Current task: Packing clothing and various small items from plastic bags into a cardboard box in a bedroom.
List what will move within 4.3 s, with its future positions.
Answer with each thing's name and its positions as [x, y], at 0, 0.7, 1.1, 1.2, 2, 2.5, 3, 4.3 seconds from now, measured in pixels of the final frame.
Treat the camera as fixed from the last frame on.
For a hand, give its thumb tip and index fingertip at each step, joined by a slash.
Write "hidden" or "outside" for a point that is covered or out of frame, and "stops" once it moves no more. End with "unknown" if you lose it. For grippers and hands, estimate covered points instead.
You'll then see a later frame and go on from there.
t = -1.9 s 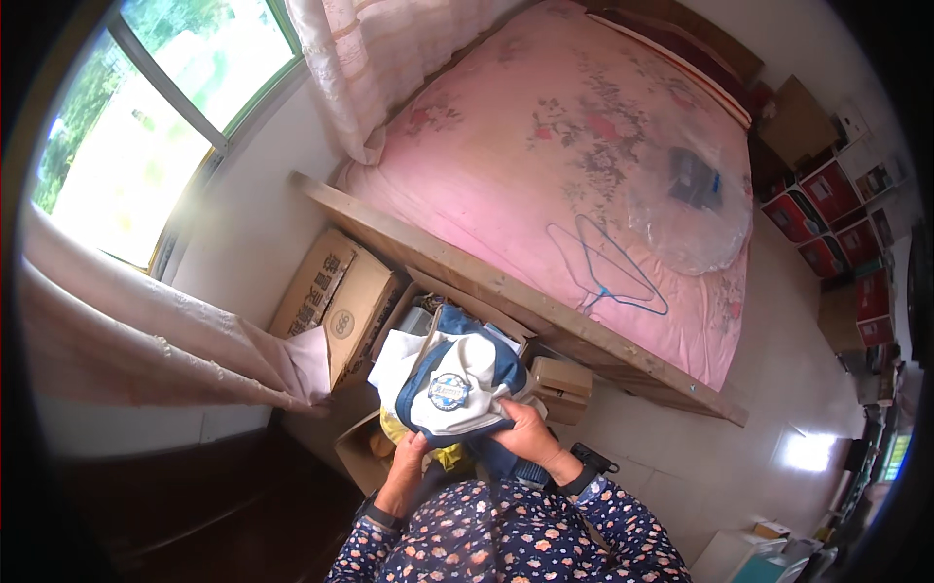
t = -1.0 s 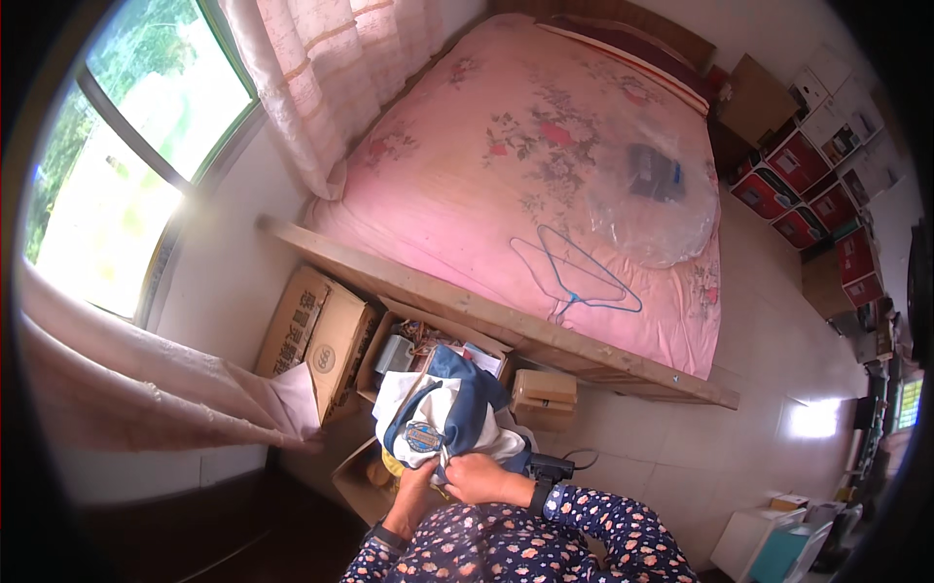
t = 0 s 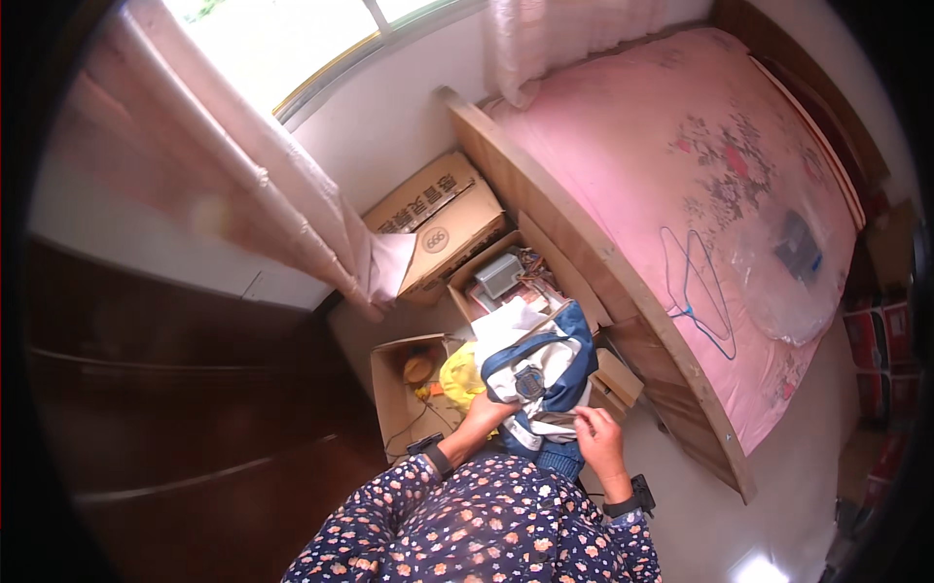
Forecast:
bundle of blue-and-white jacket and plastic bag of yellow clothes: [528, 373] [510, 397] [515, 411] [528, 411] [532, 419] [536, 429] [538, 442] [546, 447]
left hand: [524, 405]/[520, 392] [526, 428]/[521, 415] [544, 451]/[542, 439] [545, 452]/[543, 440] [541, 463]/[547, 455] [542, 466]/[548, 459] [547, 469]/[551, 454] [470, 413]/[464, 411]
right hand: [582, 421]/[582, 411] [592, 369]/[595, 354] [540, 370]/[532, 352] [536, 384]/[532, 374] [550, 433]/[532, 426] [564, 455]/[556, 455] [551, 477]/[555, 467] [552, 495]/[551, 488]

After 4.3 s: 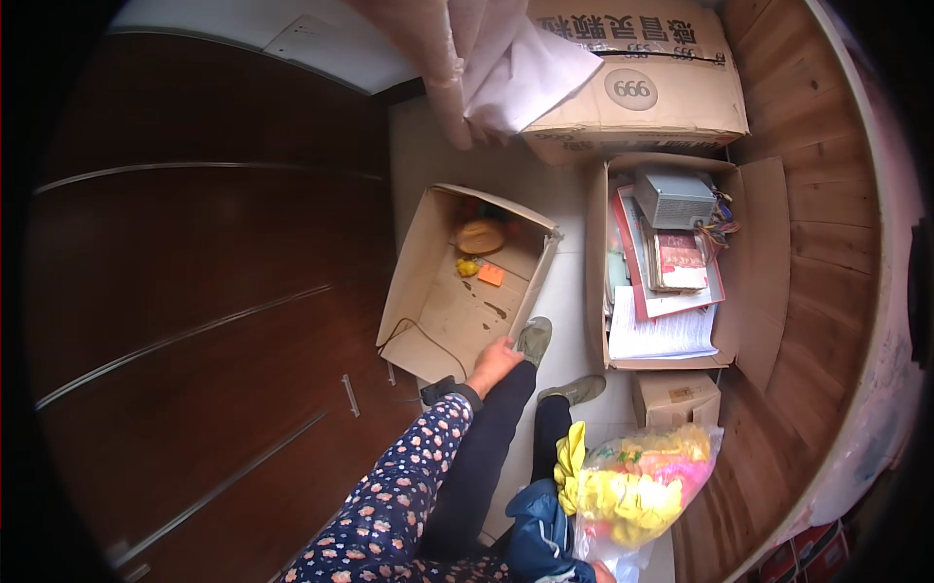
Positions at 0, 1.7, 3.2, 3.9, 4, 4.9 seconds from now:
bundle of blue-and-white jacket and plastic bag of yellow clothes: [604, 510] [603, 501] [590, 509] [580, 518] [577, 518] [569, 519]
open cardboard box with small toys: [470, 283] [470, 293] [526, 329] [542, 341] [542, 342] [531, 358]
left hand: [524, 358]/[515, 345] [496, 382]/[489, 377] [484, 442]/[483, 440] [489, 436]/[490, 433] [488, 436]/[490, 433] [493, 443]/[493, 442]
right hand: outside/[578, 568] [580, 578]/[581, 561] [572, 564]/[574, 550] stops

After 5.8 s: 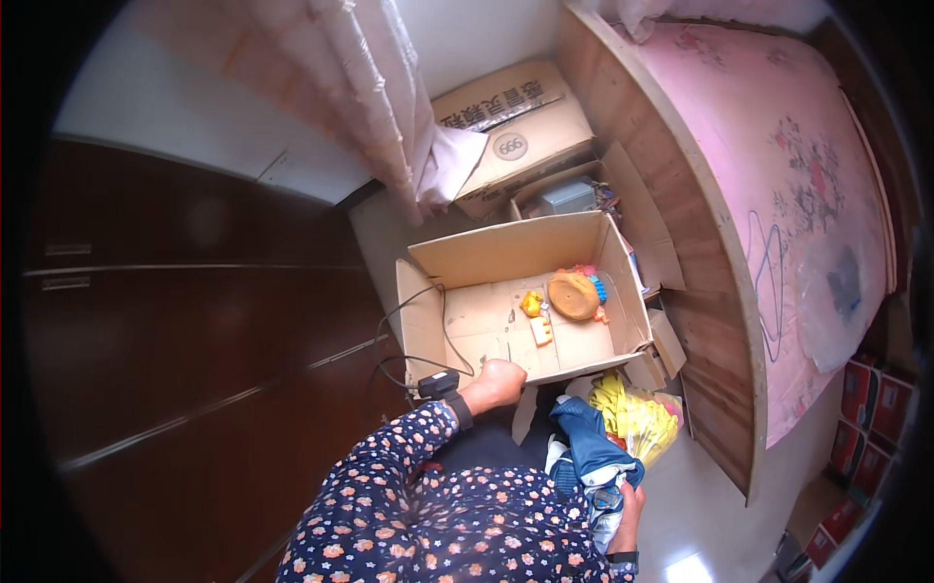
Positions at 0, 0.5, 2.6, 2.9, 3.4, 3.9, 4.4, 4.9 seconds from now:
bundle of blue-and-white jacket and plastic bag of yellow clothes: [610, 443] [611, 466] [648, 499] [674, 484] [581, 465] [491, 324] [524, 308] [526, 300]
open cardboard box with small toys: [525, 306] [533, 300] [532, 311] [519, 300] [538, 310] [556, 320] [521, 315] [519, 314]
right hand: [626, 483]/[627, 470] [616, 506]/[615, 497] [640, 561]/[644, 553] [665, 547]/[671, 533] [596, 514]/[603, 491] [547, 348]/[536, 342] [577, 366]/[577, 359] [585, 397]/[589, 393]

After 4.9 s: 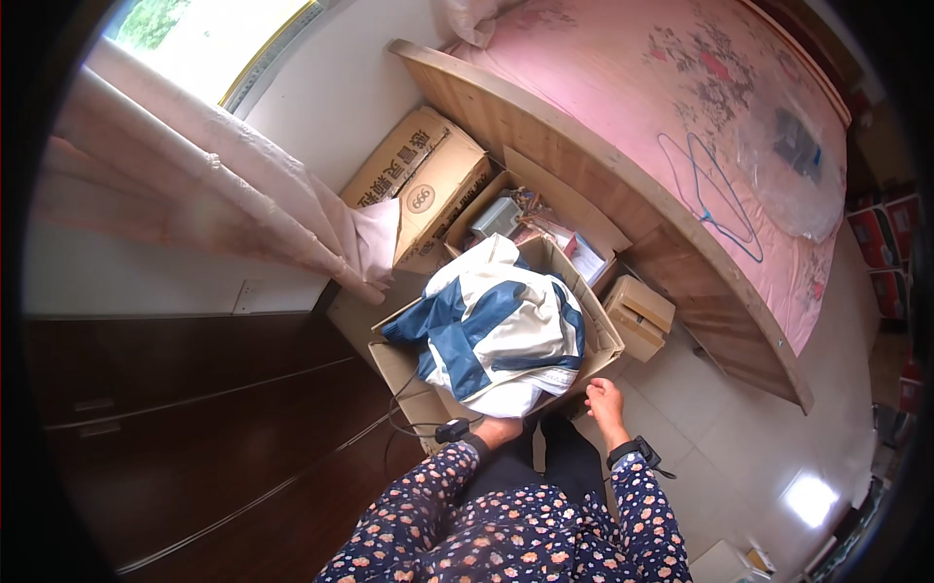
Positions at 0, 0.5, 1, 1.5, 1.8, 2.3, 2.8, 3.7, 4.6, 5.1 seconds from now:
bundle of blue-and-white jacket and plastic bag of yellow clothes: [496, 329] [493, 330] [497, 325] [507, 328] [512, 332] [517, 341] [515, 334] [518, 343] [574, 383] [577, 353]
open cardboard box with small toys: [496, 344] [494, 344] [496, 342] [499, 345] [499, 348] [501, 344] [499, 344] [498, 349] [595, 378] [597, 359]
left hand: [521, 415]/[525, 404] [521, 416]/[525, 402] [499, 358]/[500, 351] [516, 324]/[509, 311] [473, 277]/[453, 260] [481, 314]/[479, 310] [477, 290]/[471, 284] [471, 299]/[466, 297] [503, 291]/[486, 282] [542, 235]/[534, 220]
right hand: [589, 386]/[592, 381] [548, 394]/[551, 399] [550, 393]/[550, 397] [551, 391]/[550, 400] [550, 396]/[549, 402] [550, 398]/[549, 405] [552, 402]/[549, 402] [554, 403]/[553, 402] [576, 468]/[569, 465] [544, 443]/[548, 436]

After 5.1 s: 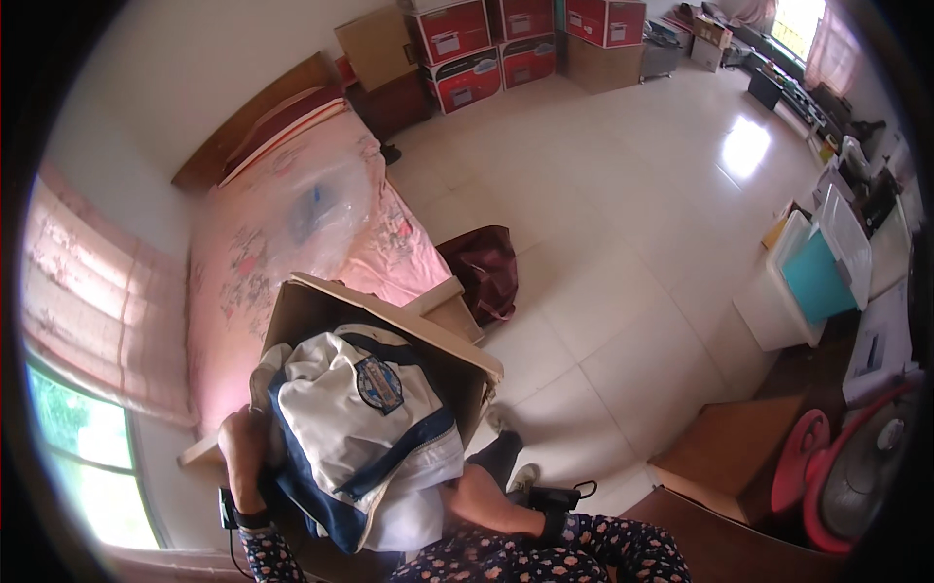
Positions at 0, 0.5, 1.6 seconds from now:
left hand: [266, 420]/[257, 421] [275, 422]/[265, 421] [309, 385]/[309, 378]

